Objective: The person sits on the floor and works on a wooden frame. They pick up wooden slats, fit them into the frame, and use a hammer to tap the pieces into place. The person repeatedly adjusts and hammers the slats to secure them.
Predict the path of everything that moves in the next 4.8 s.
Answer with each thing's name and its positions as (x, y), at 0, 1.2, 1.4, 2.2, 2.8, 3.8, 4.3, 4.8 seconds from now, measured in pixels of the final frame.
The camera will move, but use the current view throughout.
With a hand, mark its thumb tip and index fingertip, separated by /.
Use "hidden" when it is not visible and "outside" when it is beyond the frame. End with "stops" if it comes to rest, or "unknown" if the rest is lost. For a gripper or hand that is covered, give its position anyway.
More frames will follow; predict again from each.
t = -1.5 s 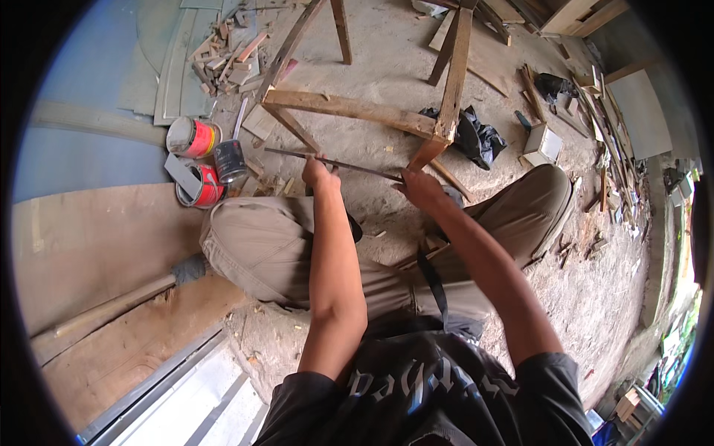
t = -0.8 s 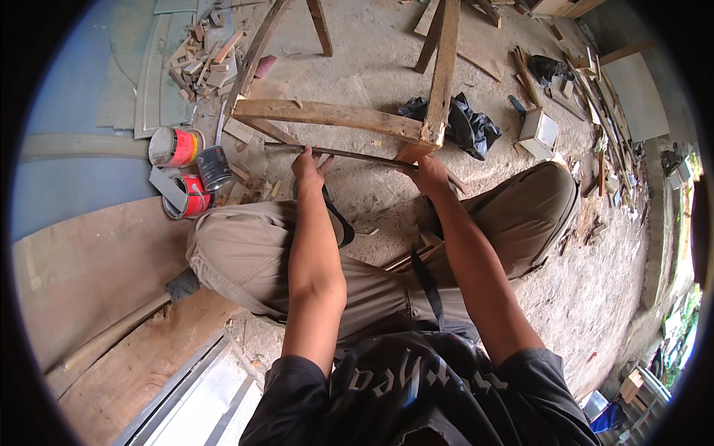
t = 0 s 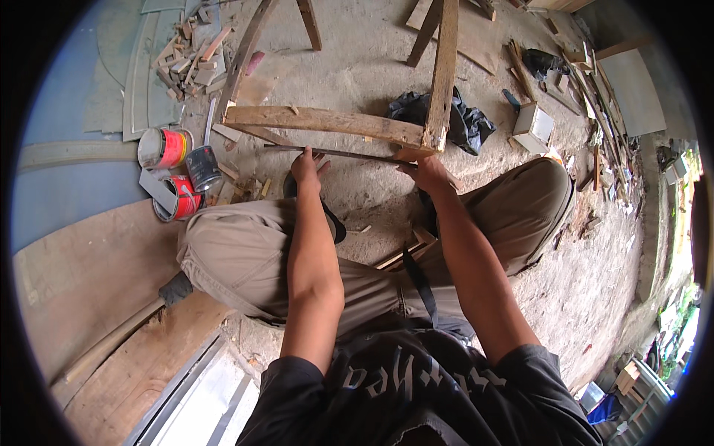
wooden chair frame: (332, 120) (326, 123) (327, 124) (328, 125) (328, 125) (317, 116) (321, 126) (323, 137)
thin flat wooden slat: (341, 153) (336, 154) (337, 155) (338, 155) (337, 154) (334, 156) (335, 155) (327, 157)
left hand: (307, 146)/(312, 146) (307, 148)/(308, 148) (307, 149)/(309, 149) (307, 149)/(309, 148) (306, 147)/(312, 149) (305, 148)/(311, 150) (306, 148)/(311, 149) (285, 156)/(284, 161)
right hand: (400, 169)/(403, 157) (394, 171)/(404, 155) (394, 171)/(402, 159) (393, 171)/(400, 160) (393, 171)/(403, 149) (390, 179)/(409, 142) (390, 174)/(400, 156) (385, 172)/(392, 159)

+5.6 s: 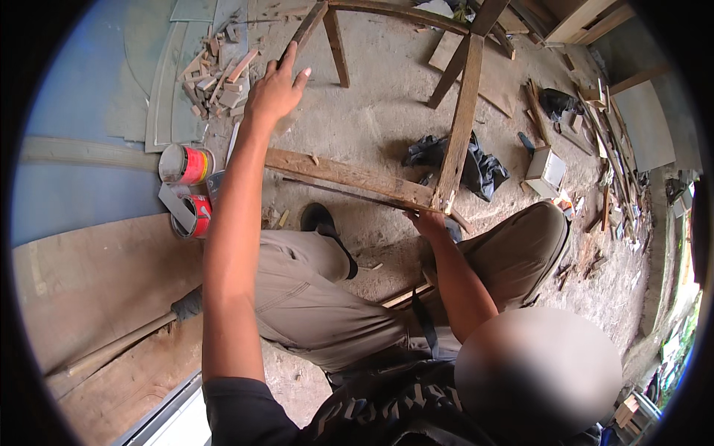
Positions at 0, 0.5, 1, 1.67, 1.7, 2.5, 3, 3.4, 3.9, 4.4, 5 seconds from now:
left hand: (307, 71)/(292, 44) (306, 72)/(291, 44) (284, 60)/(286, 46) (289, 53)/(289, 47) stops

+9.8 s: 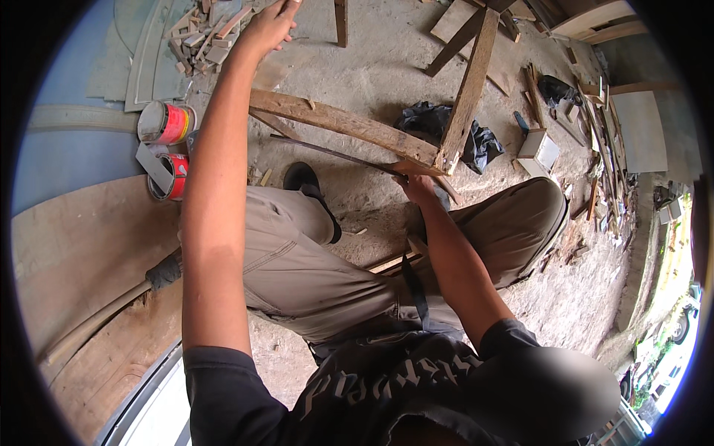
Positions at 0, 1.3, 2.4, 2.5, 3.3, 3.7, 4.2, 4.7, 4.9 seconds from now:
wooden chair frame: (348, 123) (347, 122) (413, 4) stops
thin flat wooden slat: (339, 155) (340, 156) (390, 162) (401, 160) (640, 276) (576, 238) (554, 191) (552, 185) (552, 185)
left hand: outside outside (477, 162)/(486, 123) (474, 158)/(476, 121) (643, 243)/(643, 214) (608, 249)/(603, 238) (596, 218)/(593, 208) (603, 233)/(600, 230) (651, 226)/(647, 225)
right hand: (397, 179)/(397, 169) (395, 182)/(401, 168) (446, 192)/(453, 179) (461, 189)/(464, 175) (630, 353)/(625, 353) (583, 280)/(578, 281) (539, 231)/(549, 235) (585, 290)/(581, 290) (626, 330)/(617, 327)

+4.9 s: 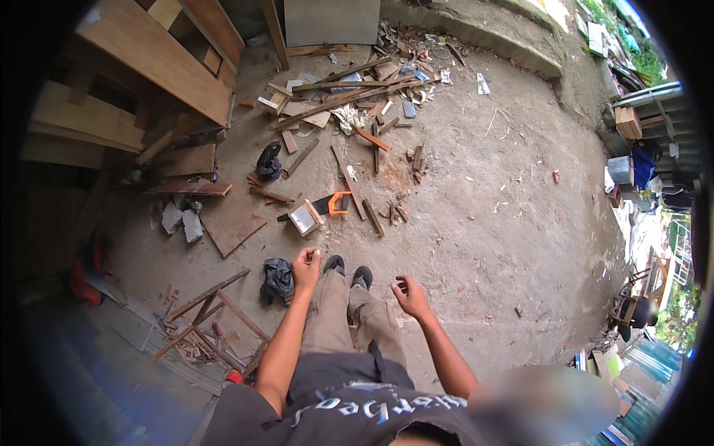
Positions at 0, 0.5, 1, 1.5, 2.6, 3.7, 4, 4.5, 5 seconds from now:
long narrow wooden slat: (355, 98) (355, 98) (355, 98) (355, 98) (353, 109) (343, 138) (342, 137) (351, 134) (344, 92)
weathered brown wooden slat: hidden hidden hidden (356, 45) (340, 99) (344, 135) (338, 130) (340, 123) (346, 93)
reddish-brown wooden slat: hidden hidden hidden hidden (349, 107) (353, 135) (355, 134) (358, 131) (357, 89)
left hand: (317, 250)/(317, 250) (288, 218)/(293, 221) (315, 146)/(315, 148) (346, 118)/(339, 120) (398, 122)/(404, 126) (385, 117)/(392, 119) (385, 117)/(392, 118) (374, 117)/(381, 120) (368, 120)/(374, 122)
right hand: (393, 286)/(398, 279) (425, 215)/(431, 213) (420, 132)/(424, 133) (429, 111)/(433, 105) (378, 107)/(372, 94) (378, 141)/(375, 128) (373, 144)/(372, 131) (380, 139)/(375, 128) (362, 90)/(351, 81)

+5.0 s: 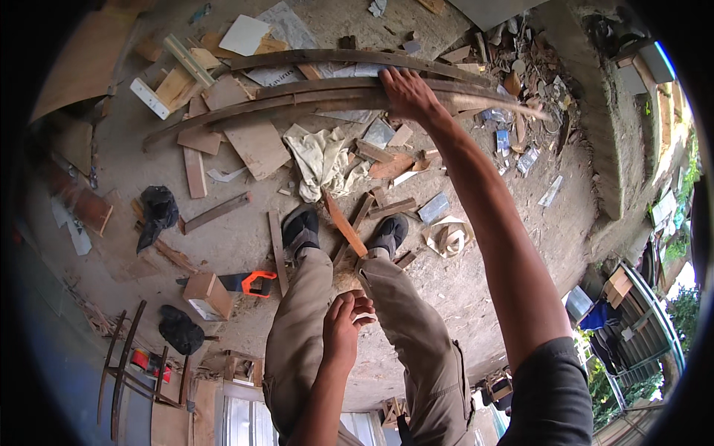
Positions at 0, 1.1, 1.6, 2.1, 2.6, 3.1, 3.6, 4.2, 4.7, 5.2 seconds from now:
long narrow wooden slat: (351, 98) (308, 169) (323, 278) (320, 390) (337, 346) (294, 349) (299, 377) (341, 386) stops
weathered brown wooden slat: (357, 86) (308, 194) (336, 343) (305, 436) outside outside (282, 440) (294, 422) (309, 429) (358, 432)
reddish-brown wooden slat: (385, 104) (361, 183) (368, 295) (339, 405) (348, 358) (321, 371) (371, 410) (369, 430) (357, 442) (304, 429)
grey-brown wooden slat: (363, 57) (323, 179) (342, 295) (327, 395) (325, 331) (274, 335) (293, 339) stops
left hand: (350, 297)/(361, 296) (350, 287)/(361, 287) (329, 342)/(338, 329) (332, 423)/(338, 397) (285, 425)/(292, 422) (261, 431)/(265, 421) (281, 422)/(287, 412) (301, 404)/(300, 400) (330, 433)/(337, 414) (311, 438)/(306, 426)
right hand: (394, 111)/(384, 77) (395, 232)/(404, 193) (400, 362)/(410, 316) (362, 433)/(369, 407) (348, 373)/(361, 360) (325, 391)/(349, 381) (362, 411)/(374, 409) (354, 430)/(365, 415) (352, 444)/(350, 432) (329, 443)/(339, 431)

